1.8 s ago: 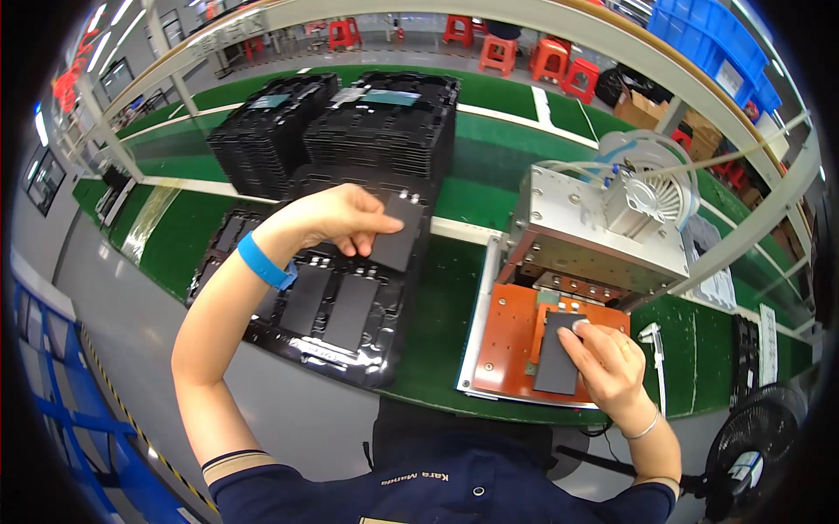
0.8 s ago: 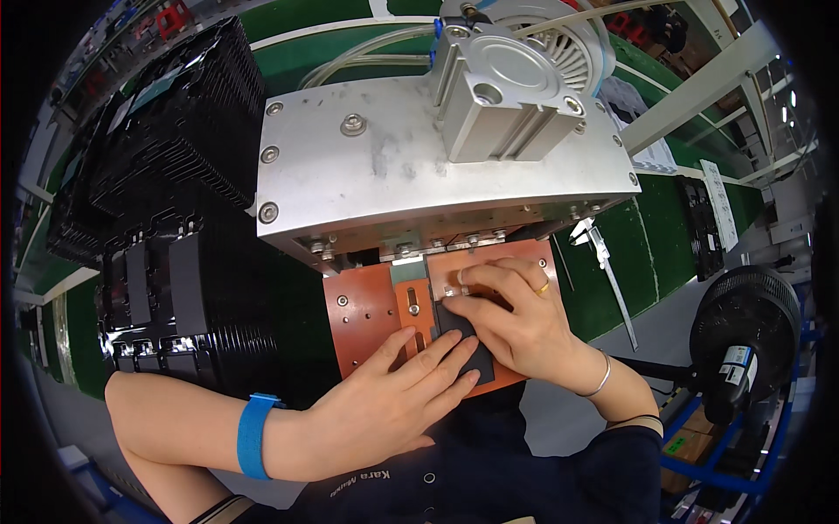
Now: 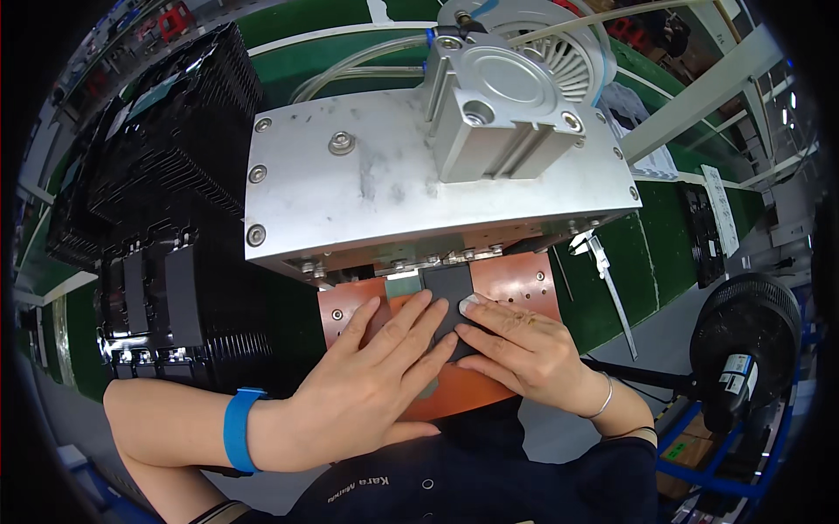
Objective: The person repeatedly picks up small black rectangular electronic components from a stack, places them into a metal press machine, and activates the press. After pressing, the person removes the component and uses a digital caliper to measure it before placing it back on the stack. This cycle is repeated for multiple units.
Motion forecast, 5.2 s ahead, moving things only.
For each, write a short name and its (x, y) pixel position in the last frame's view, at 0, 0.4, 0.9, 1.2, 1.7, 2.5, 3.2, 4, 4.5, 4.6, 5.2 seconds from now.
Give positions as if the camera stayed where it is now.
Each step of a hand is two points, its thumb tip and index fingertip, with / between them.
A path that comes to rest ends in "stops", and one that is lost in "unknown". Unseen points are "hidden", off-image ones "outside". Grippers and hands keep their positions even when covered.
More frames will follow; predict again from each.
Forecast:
black rectangular battery cell: (450, 304) (450, 305) (460, 312) (430, 339) (127, 280) (121, 288) (113, 298) stops
black rectangular battery cell: (181, 296) (181, 296) (181, 296) (181, 296) (187, 309) (480, 337) (458, 348) (448, 306) (446, 306) (451, 310) (394, 383)
left hand: (435, 432)/(445, 340) (434, 431)/(443, 346) (445, 402)/(443, 357) (417, 368)/(406, 367) (111, 289)/(104, 267) (185, 346)/(170, 312) (430, 453)/(460, 382) (438, 435)/(446, 340) (439, 427)/(444, 347) (443, 421)/(453, 354) (382, 365)/(370, 370)
right hand: (465, 364)/(467, 329) (467, 365)/(464, 334) (482, 323)/(496, 298) (451, 361)/(463, 332) (212, 288)/(183, 279) (512, 347)/(489, 329) (469, 320)/(451, 295) (466, 364)/(466, 328) (475, 381)/(456, 332) (497, 354)/(484, 302) (466, 369)/(474, 337)

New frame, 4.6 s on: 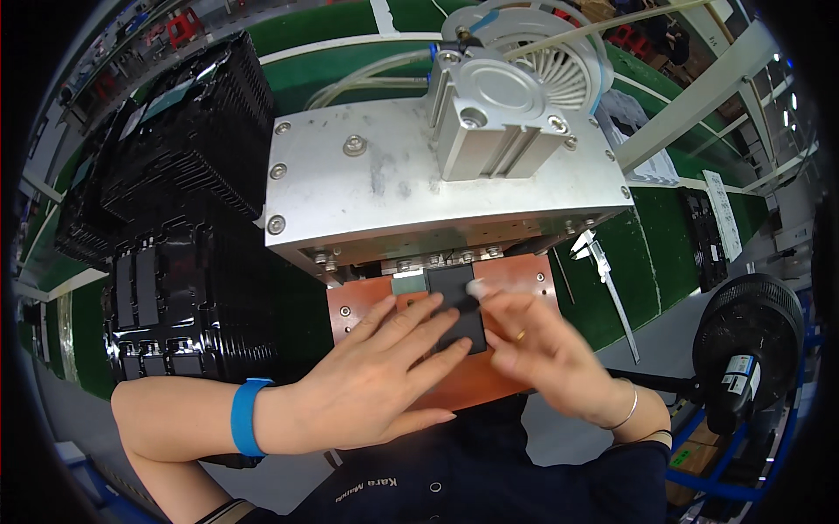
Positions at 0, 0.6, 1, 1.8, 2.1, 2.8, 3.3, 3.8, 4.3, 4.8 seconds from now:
black rectangular battery cell: (456, 307) (402, 368) (177, 277) (172, 285) stops
black rectangular battery cell: (147, 286) (147, 286) (154, 275) (164, 260) (142, 263) (195, 243) (188, 246) stops
black rectangular battery cell: (169, 378) (169, 378) (169, 378) (174, 390) (172, 389) (296, 398) (459, 330) (464, 341) (458, 336) (452, 307)
left hand: (447, 416)/(458, 349) (390, 354)/(377, 361) (172, 260)/(165, 238) (170, 259)/(151, 263) (142, 258)/(129, 282) (163, 224)/(153, 246) (437, 439)/(464, 364) (437, 453)/(464, 375) (438, 457)/(457, 372) (444, 433)/(448, 340)
right hand: (500, 349)/(487, 298) (470, 363)/(478, 332) (401, 406)/(393, 394) (181, 384)/(175, 375) (183, 388)/(179, 378) (327, 411)/(308, 408) (489, 324)/(473, 308) (476, 316)/(456, 287) (482, 366)/(476, 328) (472, 363)/(468, 325)

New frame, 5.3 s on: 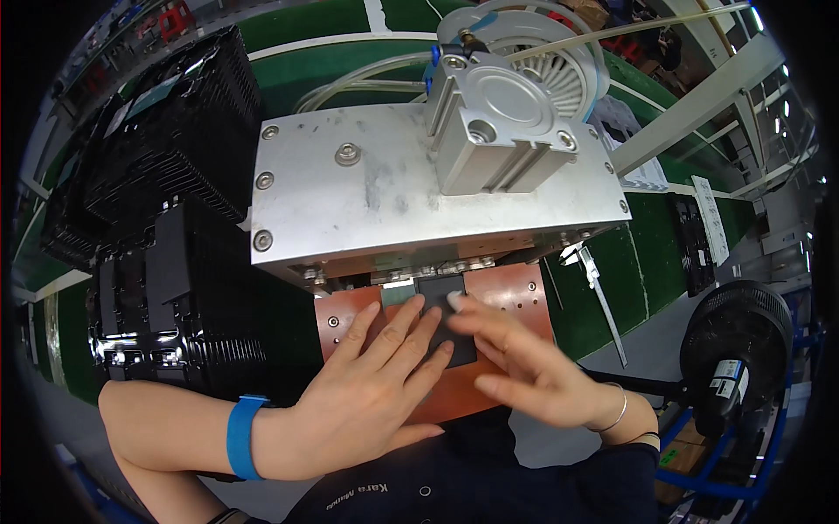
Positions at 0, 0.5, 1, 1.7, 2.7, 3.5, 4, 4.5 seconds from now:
black rectangular battery cell: (172, 255) (172, 255) (169, 260) (434, 370) (454, 351) (444, 312) (446, 310) (448, 321)
black rectangular battery cell: (446, 318) (443, 342) (127, 283) hidden (130, 291) stops
left hand: (437, 433)/(441, 357) (427, 357)/(409, 358) (124, 260)/(122, 234) (120, 298)/(110, 266) (434, 457)/(457, 382) (442, 442)/(444, 354) (441, 445)/(445, 361) (449, 415)/(452, 373)
right hand: (483, 372)/(461, 315) (462, 352)/(482, 330) (222, 280)/(180, 256) (463, 362)/(431, 343) (466, 329)/(443, 304) (466, 370)/(460, 332) (467, 373)/(460, 336) (476, 321)/(483, 288)

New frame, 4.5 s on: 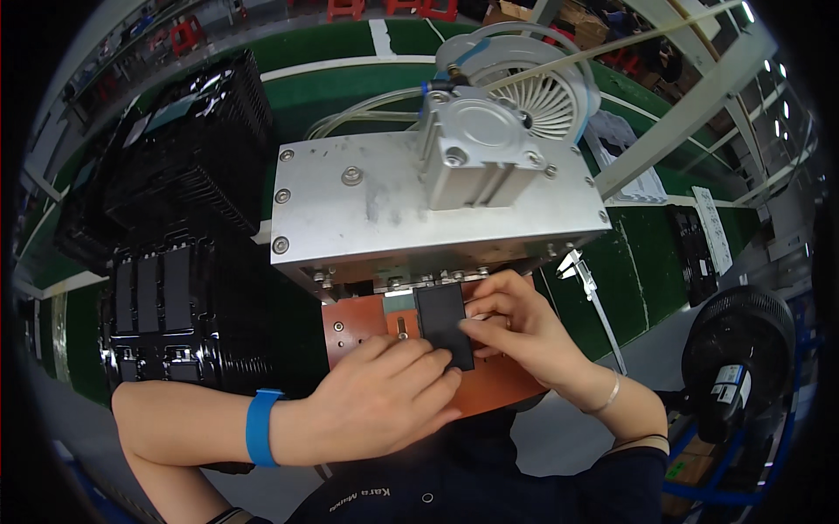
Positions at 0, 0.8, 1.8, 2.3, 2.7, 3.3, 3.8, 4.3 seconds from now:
black rectangular battery cell: (444, 327) (380, 408) (378, 381) (376, 383) (373, 382) stops
silver digital caliper: (587, 282) (597, 296) (510, 343) (508, 343) (507, 345) (509, 348) (508, 361) (504, 357)
left hand: (445, 417)/(447, 377) (388, 409)/(398, 394) (389, 375)/(389, 356) (389, 377)/(387, 356) (382, 376)/(385, 355) (385, 378)/(386, 358) (386, 374)/(386, 363) (381, 370)/(382, 355)
right hand: (472, 330)/(479, 299) (581, 300)/(592, 276) (518, 369)/(543, 328) (511, 367)/(534, 327) (512, 368)/(535, 328) (511, 369)/(535, 333) (510, 380)/(536, 343) (509, 378)/(531, 342)

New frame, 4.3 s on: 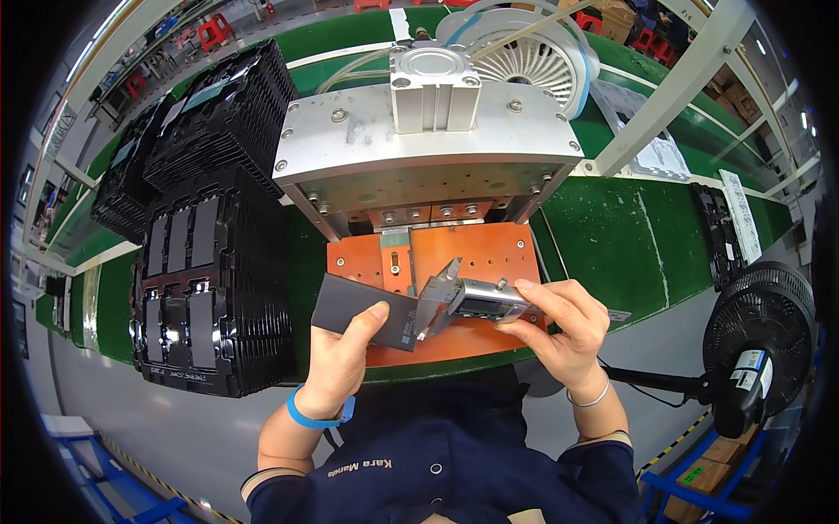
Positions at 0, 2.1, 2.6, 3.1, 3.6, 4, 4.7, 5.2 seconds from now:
black rectangular battery cell: (366, 312) (177, 329) stops
black rectangular battery cell: (153, 330) (160, 330) (158, 323) (200, 220) (219, 224) stops
black rectangular battery cell: (202, 330) (202, 330) (202, 330) (204, 338) (448, 304) stops
silver digital caliper: (493, 300) hidden hidden (600, 260) stops
left hand: (374, 306)/(378, 293) (169, 323)/(152, 334) (156, 306)/(153, 333) (201, 195)/(193, 225) (221, 204)/(203, 215) (424, 395)/(453, 333) (408, 406)/(455, 342) (405, 414)/(443, 342)
right hand: (500, 325)/(517, 281) (316, 305)/(287, 296) (226, 308)/(222, 302) (219, 312)/(220, 304) (480, 295)/(458, 276) (469, 287)/(451, 266) (459, 288)/(436, 260) (455, 355)/(455, 319)

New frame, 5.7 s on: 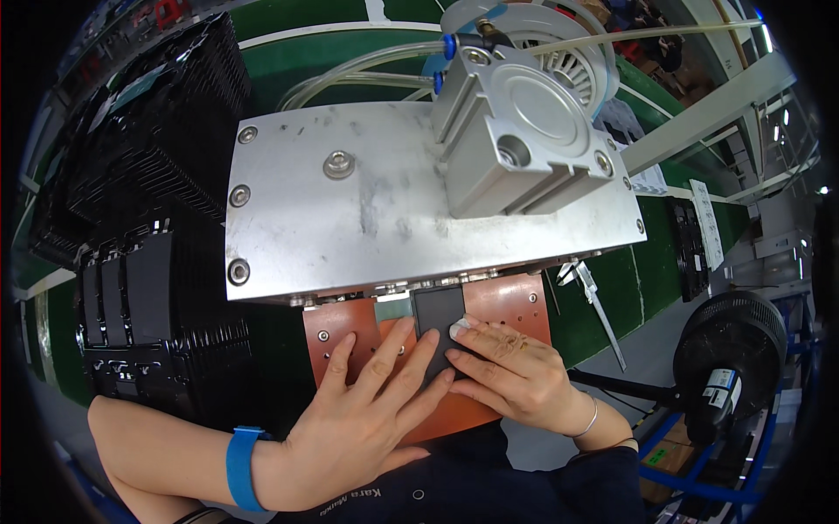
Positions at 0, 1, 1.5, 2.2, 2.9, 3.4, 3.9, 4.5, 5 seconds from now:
black rectangular battery cell: (153, 288) (153, 288) (153, 288) (144, 297) (483, 368) (449, 370) (449, 368) (442, 353) (442, 337)
black rectangular battery cell: (440, 327) (444, 332) (461, 359) (127, 396) (113, 412) stops
left hand: (423, 457)/(442, 381) (426, 455)/(440, 386) (440, 394)/(402, 387) (121, 399)/(104, 384) (364, 365)/(364, 338) (361, 367)/(367, 341) (356, 371)/(368, 353) (351, 366)/(360, 353) (356, 373)/(366, 360)
right hand: (456, 383)/(458, 353) (485, 413)/(462, 335) (476, 370)/(495, 344) (192, 278)/(159, 259) (504, 369)/(477, 356) (461, 333)/(449, 316) (464, 338)/(439, 320) (453, 404)/(453, 369) (453, 391)/(454, 357)

